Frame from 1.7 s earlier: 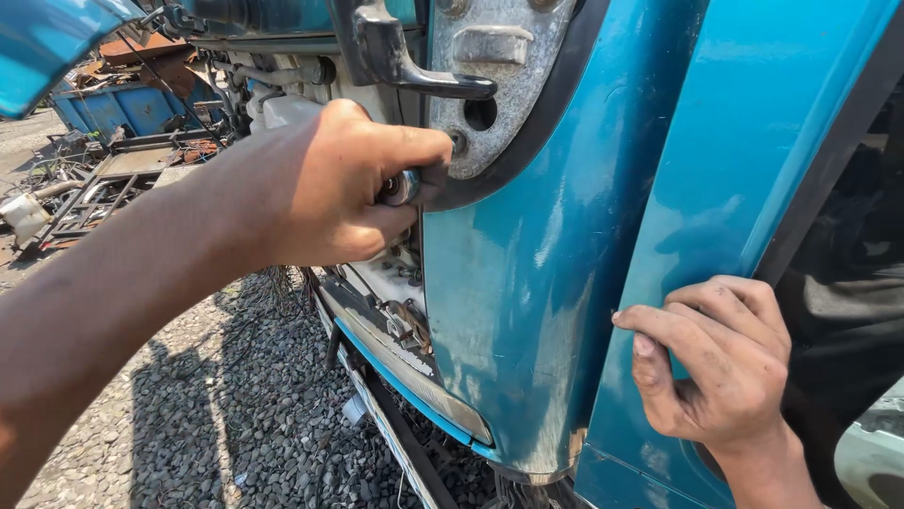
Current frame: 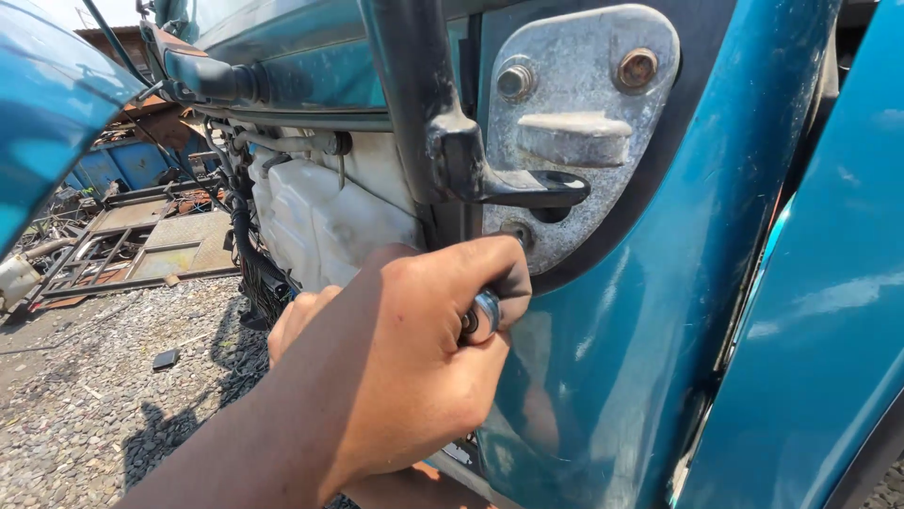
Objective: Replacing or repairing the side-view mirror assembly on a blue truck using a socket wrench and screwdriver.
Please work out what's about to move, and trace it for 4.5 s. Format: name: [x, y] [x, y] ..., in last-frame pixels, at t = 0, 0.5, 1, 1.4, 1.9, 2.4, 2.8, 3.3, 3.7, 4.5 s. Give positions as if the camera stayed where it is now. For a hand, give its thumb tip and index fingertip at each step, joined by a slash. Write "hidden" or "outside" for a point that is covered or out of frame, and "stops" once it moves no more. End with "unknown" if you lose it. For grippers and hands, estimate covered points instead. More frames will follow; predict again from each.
chrome ratchet socket wrench: [480, 315] [488, 286] [393, 287] [394, 298] [427, 279] [456, 281] [444, 274] [379, 389] [314, 224] outside
left hand: [480, 328]/[483, 326] [524, 326]/[518, 324] [464, 280]/[430, 283] [473, 307]/[460, 301] [483, 308]/[476, 311] [496, 315]/[477, 329] [477, 312]/[453, 320] [462, 397]/[422, 415] [388, 241]/[360, 233] outside

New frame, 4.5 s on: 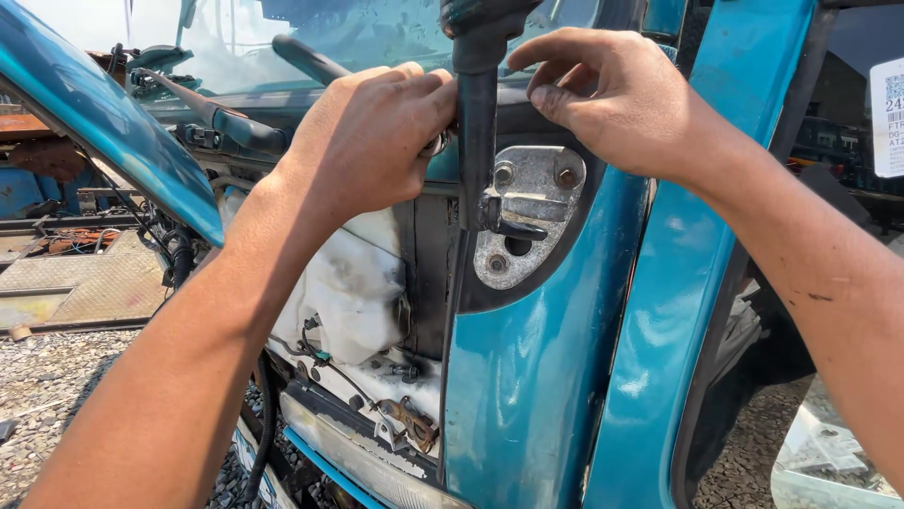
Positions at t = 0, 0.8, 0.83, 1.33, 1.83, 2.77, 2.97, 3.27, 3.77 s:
chrome ratchet socket wrench: [435, 143] [526, 120] [530, 119] [597, 103] [547, 141] [497, 138] [499, 142] [498, 145] [534, 123]
left hand: [422, 135]/[450, 99] [664, 336]/[683, 342] [651, 319]/[655, 322] [417, 103]/[405, 16] [495, 170]/[486, 131] [493, 165]/[452, 132] [493, 169]/[447, 145] [488, 166]/[443, 145] [449, 149]/[457, 156]
right hand: [543, 92]/[521, 52] [678, 187]/[621, 121] [696, 199]/[636, 143] [682, 57]/[654, 56] [631, 86]/[594, 82] unknown

